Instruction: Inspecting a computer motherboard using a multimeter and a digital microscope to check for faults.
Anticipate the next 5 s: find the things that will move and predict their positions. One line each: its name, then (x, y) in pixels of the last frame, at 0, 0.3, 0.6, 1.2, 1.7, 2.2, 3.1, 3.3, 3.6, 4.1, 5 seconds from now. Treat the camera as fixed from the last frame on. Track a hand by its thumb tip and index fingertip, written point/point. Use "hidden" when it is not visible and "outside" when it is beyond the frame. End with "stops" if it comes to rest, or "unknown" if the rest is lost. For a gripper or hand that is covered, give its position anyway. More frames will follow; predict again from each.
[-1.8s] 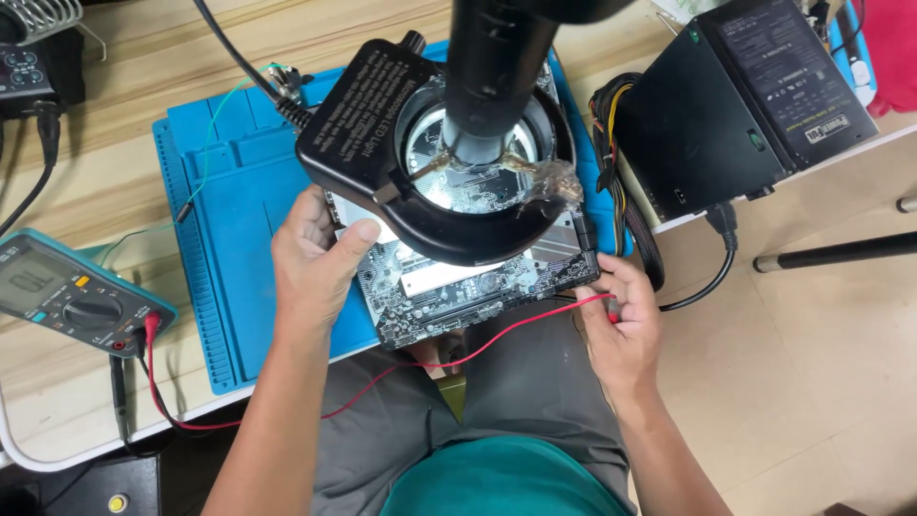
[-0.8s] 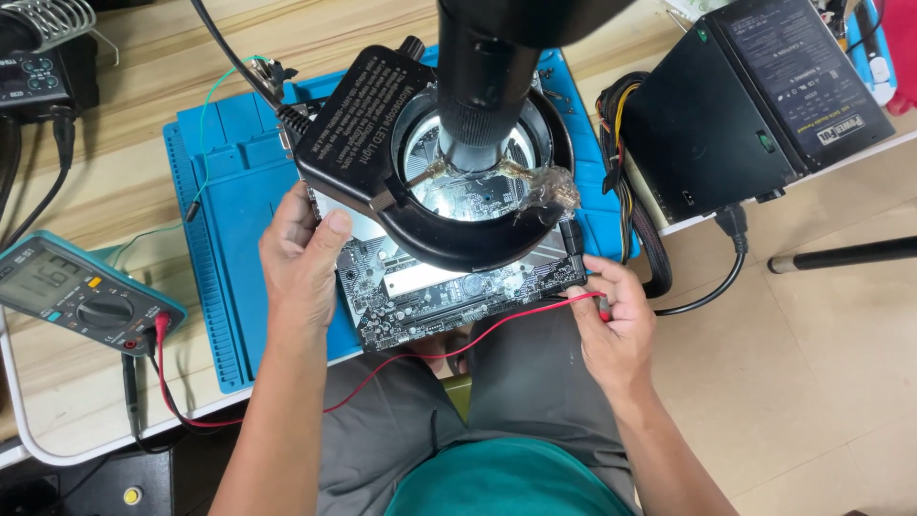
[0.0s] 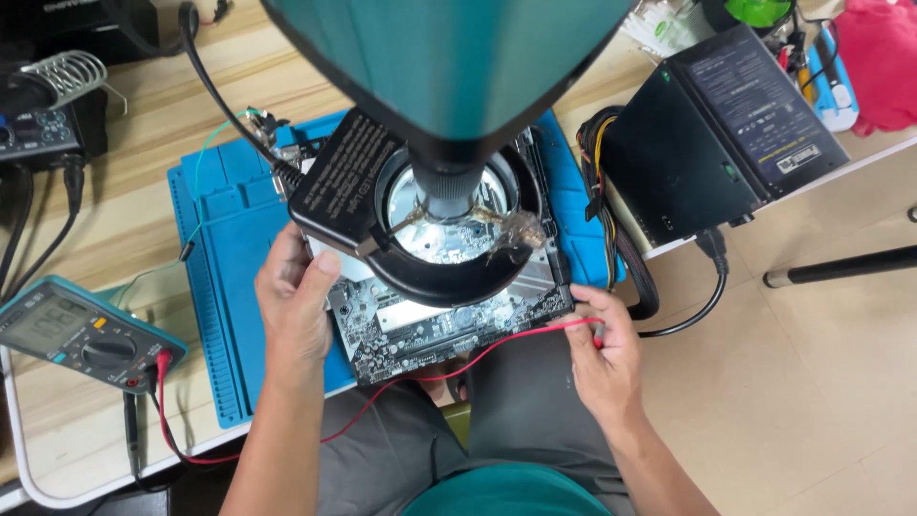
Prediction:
black and silver motherboard: (434, 265) (428, 263) (424, 262) (433, 266) (519, 280) (541, 272) (522, 295) (524, 296) (532, 305) (523, 314) (587, 318)
red multimeter probe: (598, 335) (581, 363) (574, 371) (596, 383) (739, 428) (677, 404) hidden hidden hidden hidden hidden
green jumper wire with alligator clip: (222, 129) (222, 129) (222, 129) (222, 129) (222, 129) (222, 129) (222, 129) (222, 129) (244, 216) (225, 268) (187, 147)
left hand: (334, 250)/(317, 206) (320, 266)/(313, 218) (308, 273)/(308, 225) (308, 274)/(316, 229) (394, 265)/(401, 241) (423, 270)/(401, 235) (435, 297)/(398, 265) (392, 276)/(356, 253) (350, 225)/(330, 202) (333, 216)/(336, 213) (315, 269)/(280, 227)
right hand: (579, 315)/(577, 289) (556, 344)/(577, 297) (550, 355)/(567, 303) (553, 363)/(551, 317) (652, 362)/(655, 318) (596, 364)/(606, 390) (541, 361)/(510, 353) (547, 370)/(536, 400) (544, 385)/(549, 344) (547, 376)/(531, 368) (624, 427)/(611, 405)

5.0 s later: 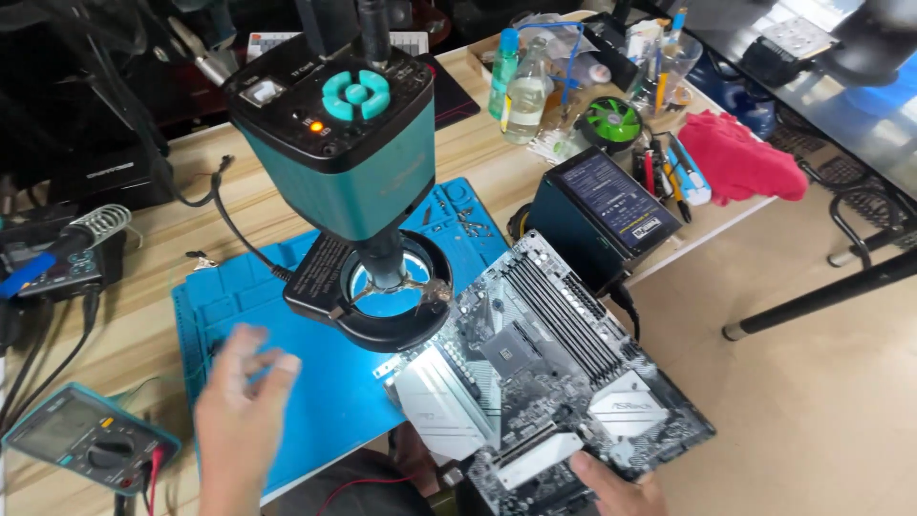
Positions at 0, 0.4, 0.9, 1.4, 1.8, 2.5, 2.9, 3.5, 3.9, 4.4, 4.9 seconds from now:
black and silver motherboard: (542, 384) (561, 408) (615, 477) (568, 464) (590, 447) (559, 435) (598, 455) (507, 421) (434, 383) (428, 336) (432, 333)
left hand: (289, 360)/(260, 329) (529, 452)/(519, 377) outside/(539, 421) outside/(563, 511) outside/(585, 444) (598, 499)/(570, 416) outside/(568, 463) (407, 425)/(407, 414) (342, 376)/(347, 377) (339, 331)/(346, 324) (343, 335)/(330, 334)

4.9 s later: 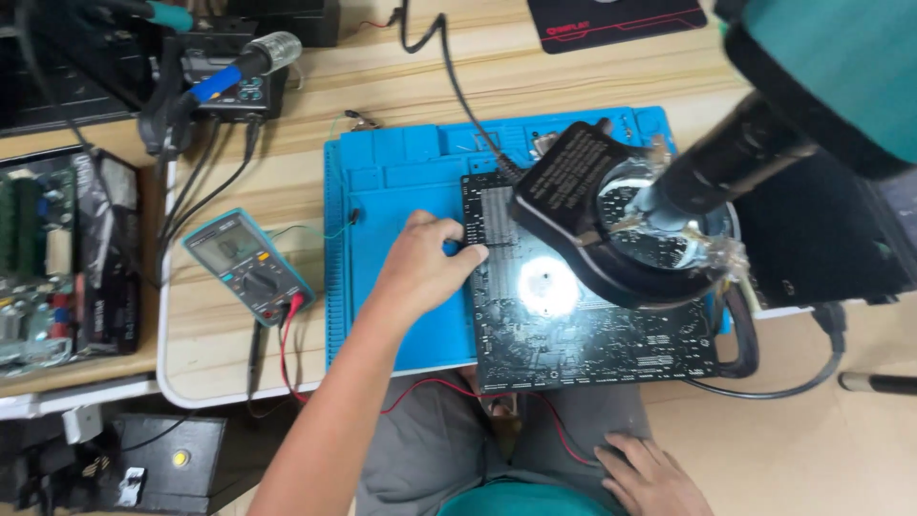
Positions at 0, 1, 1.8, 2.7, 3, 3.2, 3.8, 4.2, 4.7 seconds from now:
red multimeter probe: (629, 485) (619, 494) (313, 434) (311, 451) (313, 445) (304, 465) (434, 477) (510, 508) (685, 498)
black multimeter probe: (255, 355) (250, 345) (280, 390) (279, 398) (279, 398) (273, 420) (385, 416) (394, 384) (423, 323)
small metal alligator clip: hidden hidden (256, 321) (261, 320) (254, 319) (241, 322) (239, 312) stops
left hand: (484, 247)/(465, 240) (241, 378)/(238, 364) (296, 402)/(278, 373) (275, 326)/(234, 368) (269, 325)/(250, 365) (251, 322)/(235, 364) (319, 392)/(318, 383) (426, 413)/(427, 393) (449, 304)/(459, 284)
right hand: (600, 479)/(596, 444) (604, 461)/(610, 482) (288, 445)/(331, 460) (285, 460)/(333, 468) (288, 454)/(324, 471) (291, 479)/(322, 492) (416, 478)/(442, 485) (482, 493)/(480, 481) (653, 490)/(667, 478)

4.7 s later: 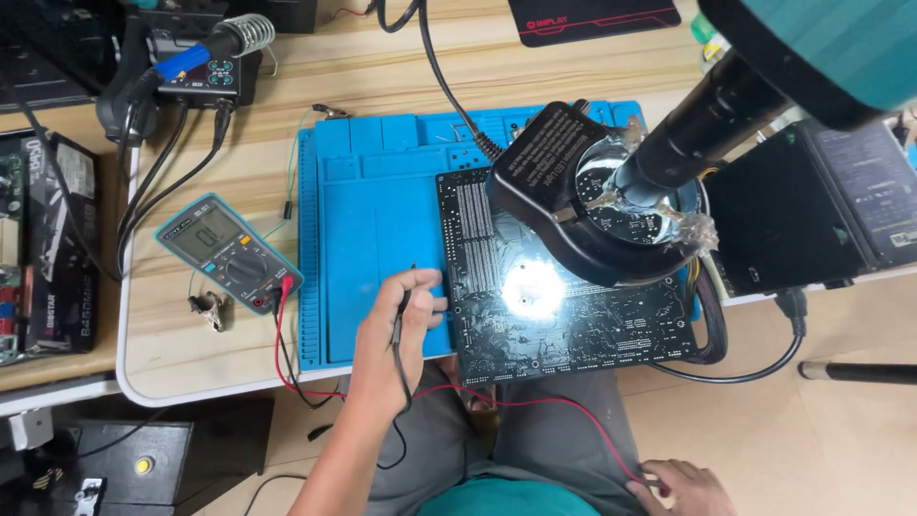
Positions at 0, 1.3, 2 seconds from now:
black and silver motherboard: (566, 272) (595, 296) (621, 300)
red multimeter probe: (659, 487) (623, 437) (623, 437)
black multimeter probe: (400, 315) (434, 355) (486, 387)
left hand: (427, 296)/(437, 277) (458, 346)/(485, 329) (521, 387)/(545, 359)
right hand: (629, 481)/(642, 469) (618, 376)/(617, 330) (658, 356)/(650, 323)

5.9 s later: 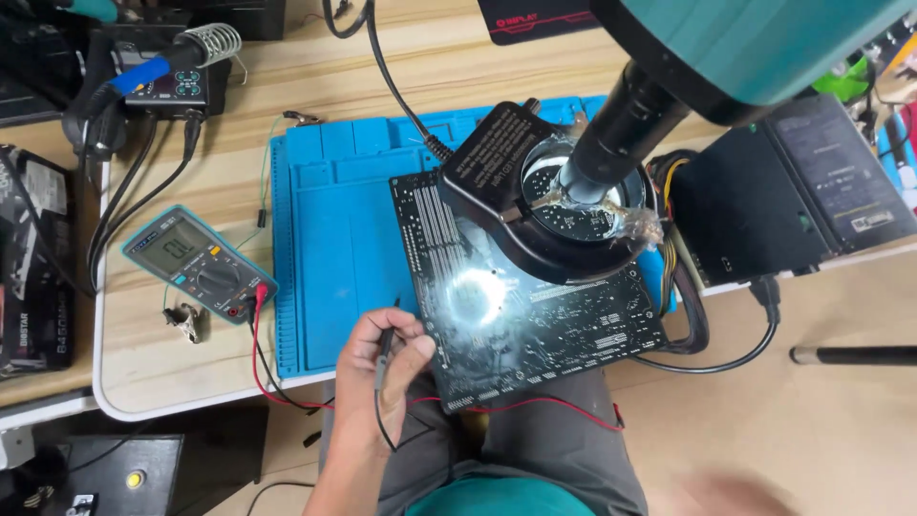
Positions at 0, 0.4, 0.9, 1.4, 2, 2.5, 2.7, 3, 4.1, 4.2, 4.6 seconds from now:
black and silver motherboard: (527, 284) (548, 309) (566, 410) (627, 416) (452, 341) (421, 338) (421, 337) (415, 334) (414, 334) (414, 336) (407, 339)
black multimeter probe: (384, 355) (437, 397) (329, 347) (403, 386) (322, 424) (293, 417) stops
left hand: (432, 340)/(415, 324) (488, 389)/(475, 376) (334, 330)/(361, 315) (428, 361)/(463, 366) (366, 412)/(340, 386) (345, 410)/(313, 384) (342, 409)/(310, 385) (341, 414)/(306, 386) stops
right hand: (586, 473)/(584, 440) (554, 391)/(535, 338) (625, 491)/(608, 464) (730, 441)/(743, 385) (562, 278)/(545, 249) (534, 271)/(520, 239) (533, 267)/(515, 242) (540, 269)/(535, 284) (539, 263)/(556, 289) (539, 263)/(528, 273) (537, 267)/(527, 280)

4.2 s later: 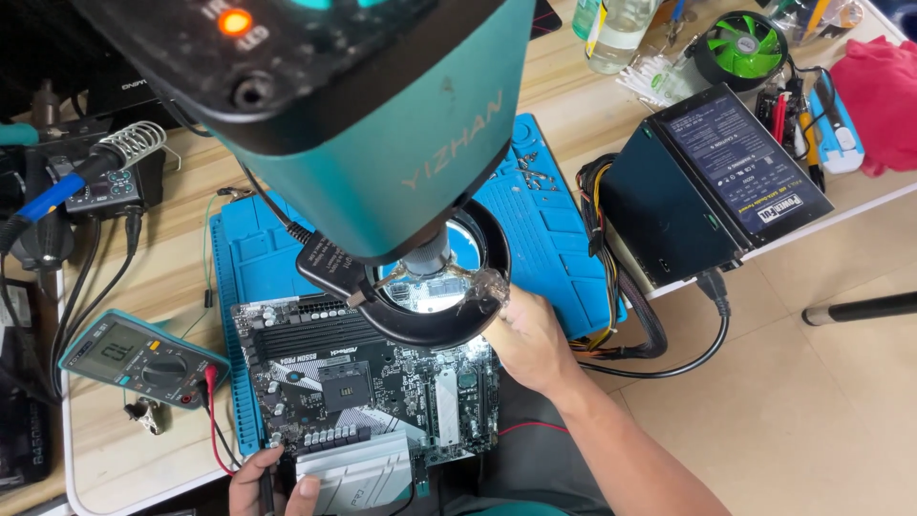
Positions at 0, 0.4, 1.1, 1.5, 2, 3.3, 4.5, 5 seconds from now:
black and silver motherboard: (370, 393) (365, 396) (372, 399) (375, 397) (382, 389) (401, 380) (399, 378) (415, 374)
black multimeter probe: (266, 489) (264, 490) (272, 496) (274, 506) (275, 511) (296, 501) (296, 496) (304, 490)
left hand: (316, 472)/(281, 452) (315, 476)/(277, 456) (325, 476)/(288, 459) (331, 482)/(291, 464) (334, 485)/(291, 465) (348, 475)/(308, 458) (345, 466)/(311, 453) (348, 459)/(316, 447)
right hand: (473, 302)/(465, 314) (471, 307)/(466, 320) (474, 313)/(457, 289) (474, 311)/(453, 294) (477, 304)/(460, 278) (474, 316)/(475, 280) (415, 356)/(417, 314) (627, 418)/(618, 400)

